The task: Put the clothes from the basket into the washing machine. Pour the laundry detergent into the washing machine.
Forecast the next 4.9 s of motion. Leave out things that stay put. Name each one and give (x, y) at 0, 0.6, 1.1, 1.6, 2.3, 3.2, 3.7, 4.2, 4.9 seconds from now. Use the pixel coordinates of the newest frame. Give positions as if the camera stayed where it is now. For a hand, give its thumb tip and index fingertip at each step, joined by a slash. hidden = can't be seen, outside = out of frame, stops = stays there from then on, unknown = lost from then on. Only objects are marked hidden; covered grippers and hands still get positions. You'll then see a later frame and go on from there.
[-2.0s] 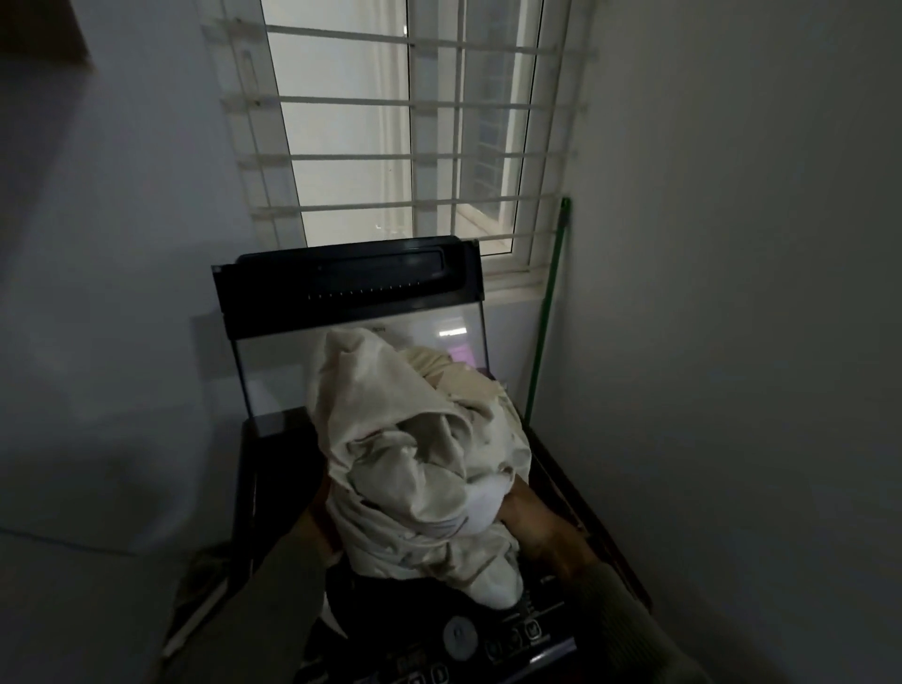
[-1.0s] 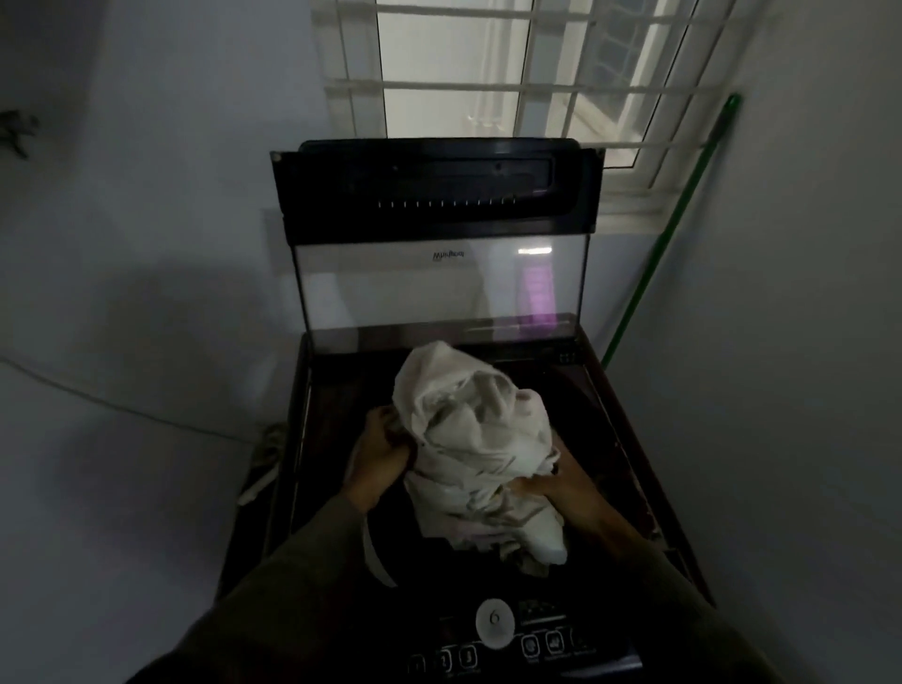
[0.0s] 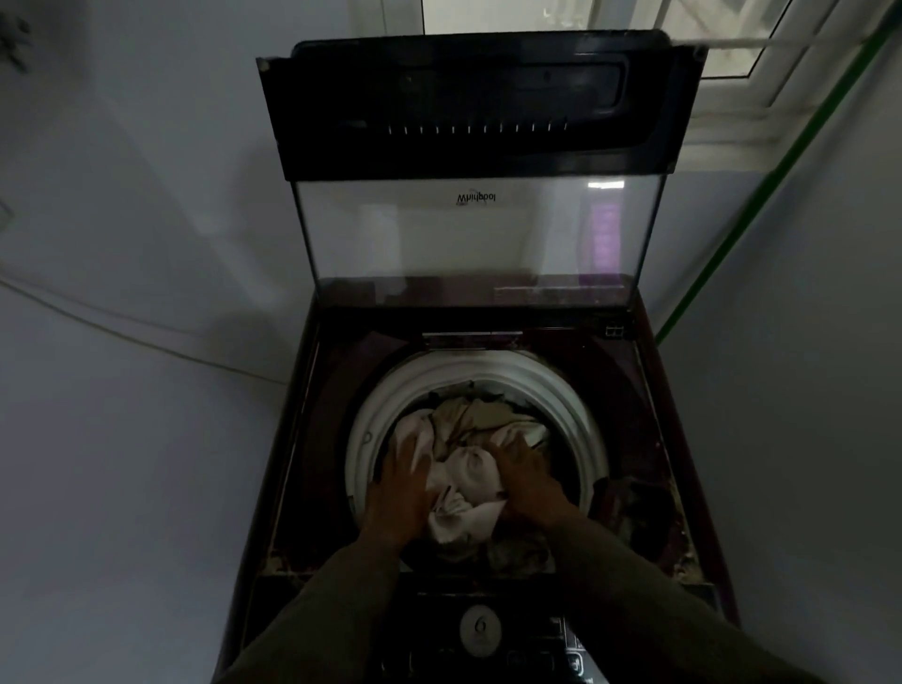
bundle of light and dark clothes: (468, 479) (468, 480) (450, 491) stops
left hand: (439, 487)/(429, 445) (438, 494)/(421, 462) (388, 491)/(377, 451) (222, 605)/(191, 564) outside outside outside unknown
right hand: (487, 503)/(488, 439) (514, 494)/(513, 461) (421, 476)/(440, 424) (240, 599)/(267, 505) outside outside outside outside outside

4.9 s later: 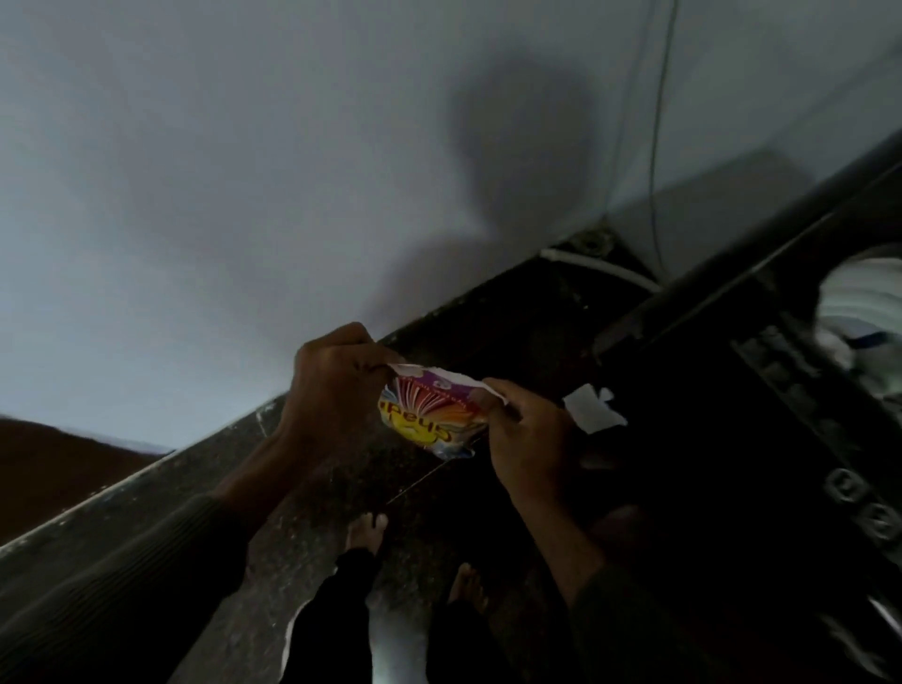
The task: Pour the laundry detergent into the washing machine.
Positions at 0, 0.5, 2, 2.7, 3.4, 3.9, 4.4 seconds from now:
colorful Ghadi detergent packet: (434, 409) (594, 367) outside outside outside outside outside
left hand: (382, 365)/(395, 356) (612, 176)/(607, 128) outside outside outside outside outside
right hand: (473, 380)/(480, 378) (802, 287)/(790, 260) unknown

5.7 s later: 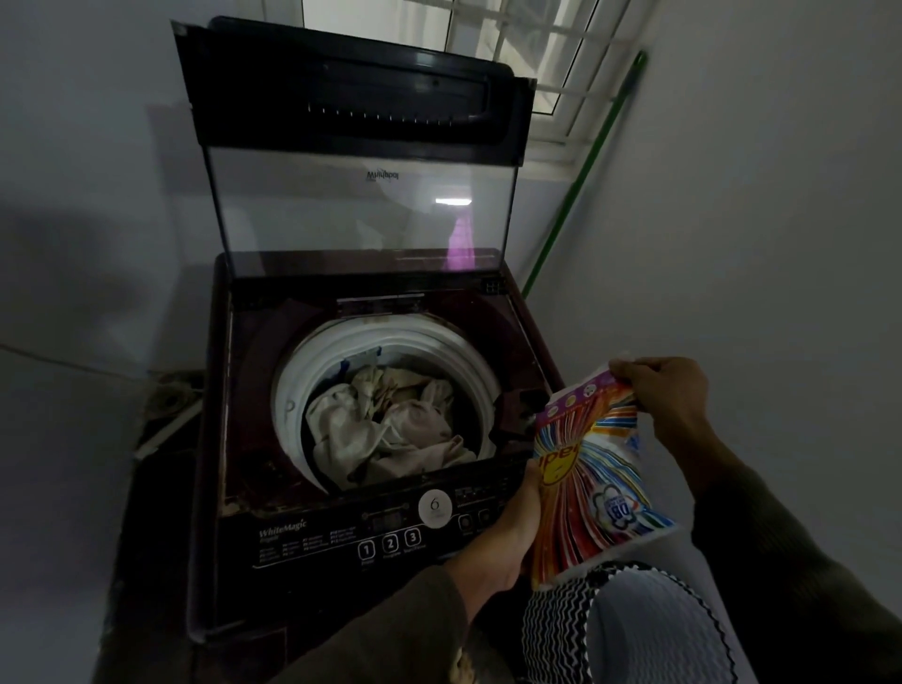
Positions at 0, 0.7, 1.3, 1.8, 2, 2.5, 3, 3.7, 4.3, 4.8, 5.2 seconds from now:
colorful Ghadi detergent packet: (592, 477) (592, 464) (593, 469) (595, 482) (590, 477) (594, 472) (600, 431) (459, 497) outside outside outside
left hand: (534, 451)/(567, 482) (542, 435)/(571, 474) (542, 442)/(570, 476) (537, 455)/(571, 490) (534, 459)/(567, 487) (541, 443)/(565, 471) (530, 427)/(519, 419) (372, 558)/(337, 502) outside outside outside
right hand: (613, 359)/(615, 370) (610, 350)/(612, 360) (610, 355)/(613, 365) (615, 368)/(616, 380) (621, 363)/(621, 377) (650, 360)/(657, 369) (694, 357)/(680, 360) (482, 326)/(467, 344) outside outside outside

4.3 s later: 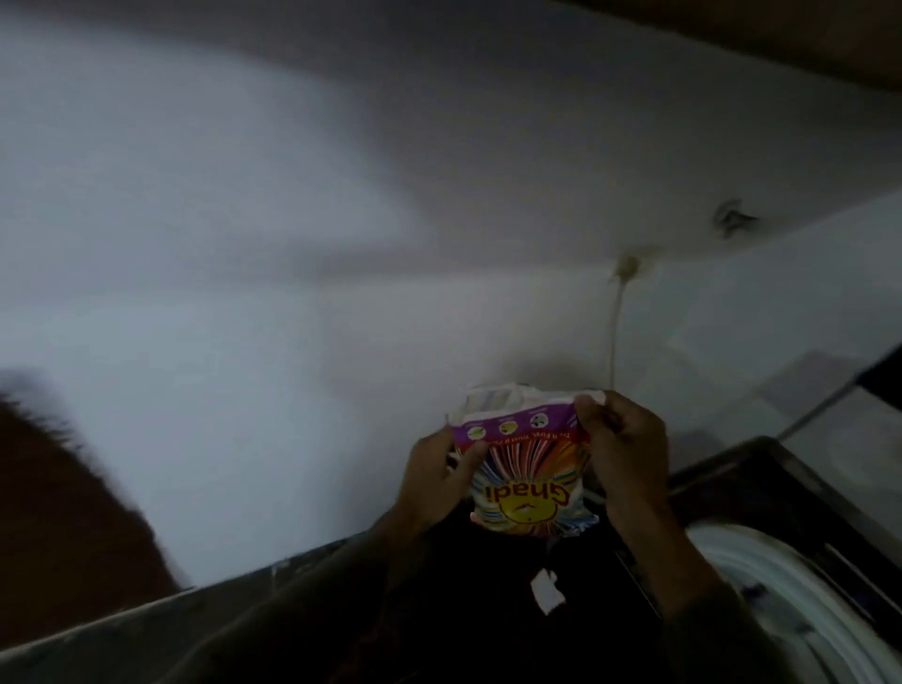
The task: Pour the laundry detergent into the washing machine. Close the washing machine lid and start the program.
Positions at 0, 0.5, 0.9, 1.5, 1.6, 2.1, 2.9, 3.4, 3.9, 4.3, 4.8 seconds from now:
colorful Ghadi detergent packet: (526, 463) (382, 461) (340, 500) (304, 533) (302, 539) (301, 540) (308, 539) (308, 539) (308, 539) hidden hidden
left hand: (482, 432)/(485, 421) (348, 431)/(340, 438) (310, 488)/(301, 492) (282, 538)/(280, 543) (281, 545)/(279, 551) (283, 538)/(281, 544) (351, 553)/(340, 535) (447, 545)/(433, 503) (637, 526)/(618, 477) (723, 555)/(717, 515) (845, 547)/(849, 508)
right hand: (580, 395)/(568, 405) (426, 416)/(421, 427) (377, 468)/(375, 469) (332, 520)/(335, 518) (330, 526)/(332, 524) (325, 522)/(328, 525) (368, 564)/(394, 536) (466, 555)/(501, 519) (645, 559)/(698, 538) (742, 601)/(813, 601) outside

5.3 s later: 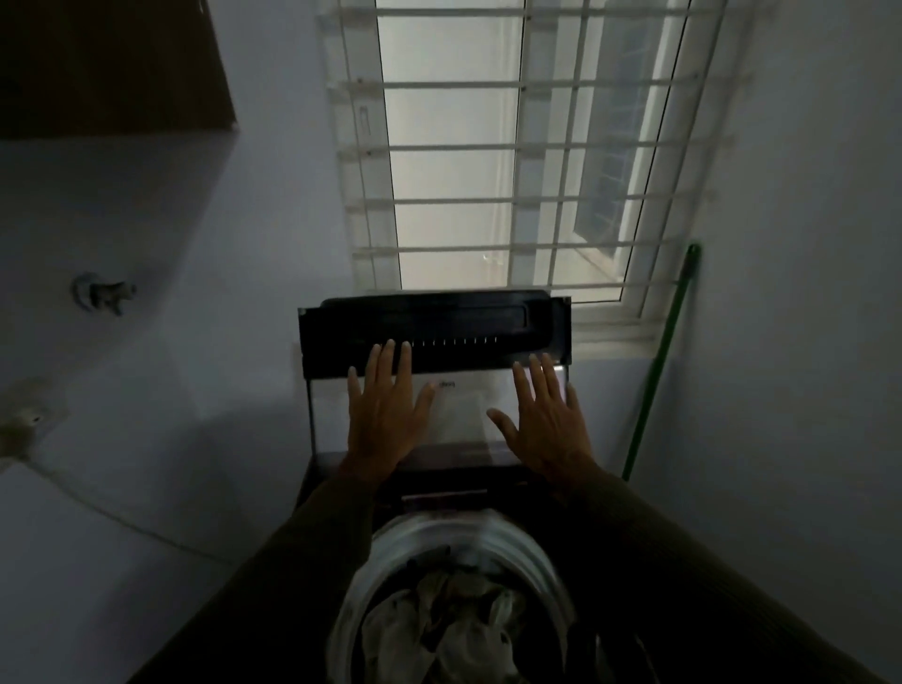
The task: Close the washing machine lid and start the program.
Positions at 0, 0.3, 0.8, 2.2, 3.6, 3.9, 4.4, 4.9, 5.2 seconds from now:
black and glass washing machine lid: (438, 375) (438, 375) (437, 380) (422, 411) (451, 585) stops
left hand: (432, 382)/(403, 350) (436, 309)/(409, 296) (428, 299)/(413, 292) (426, 352)/(408, 367) (411, 627)/(402, 668) (420, 662)/(421, 668) outside/(417, 670) outside/(415, 655) outside/(404, 646)
right hand: (492, 406)/(523, 362) (495, 327)/(520, 291) (468, 293)/(477, 286) (447, 369)/(478, 389) outside/(491, 671) (474, 667)/(489, 665) (479, 665)/(490, 656) outside/(492, 644) outside/(466, 629)

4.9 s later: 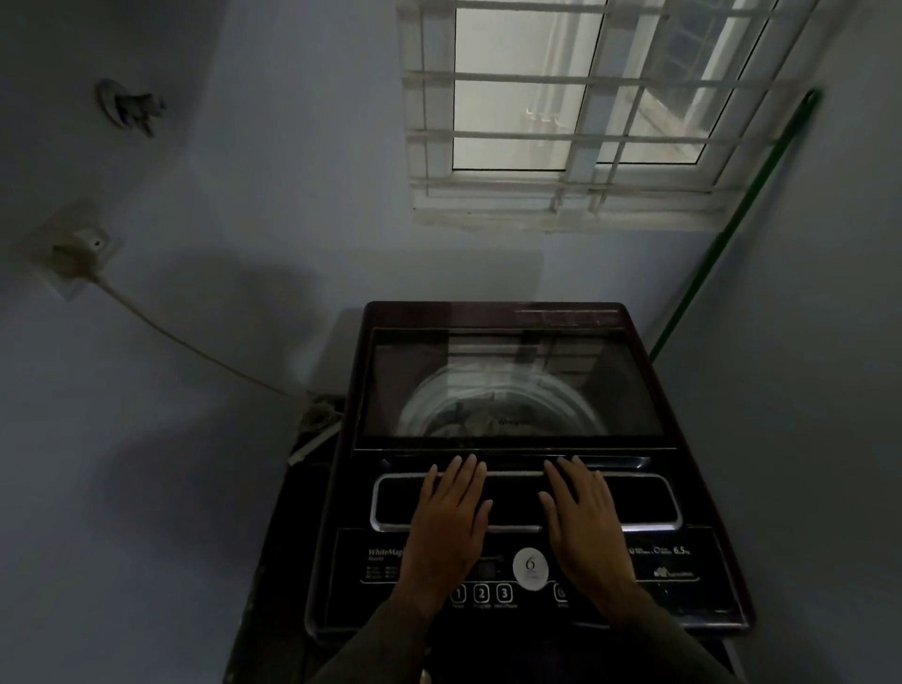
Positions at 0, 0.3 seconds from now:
right hand: (545, 493)/(549, 466) (519, 491)/(527, 453)

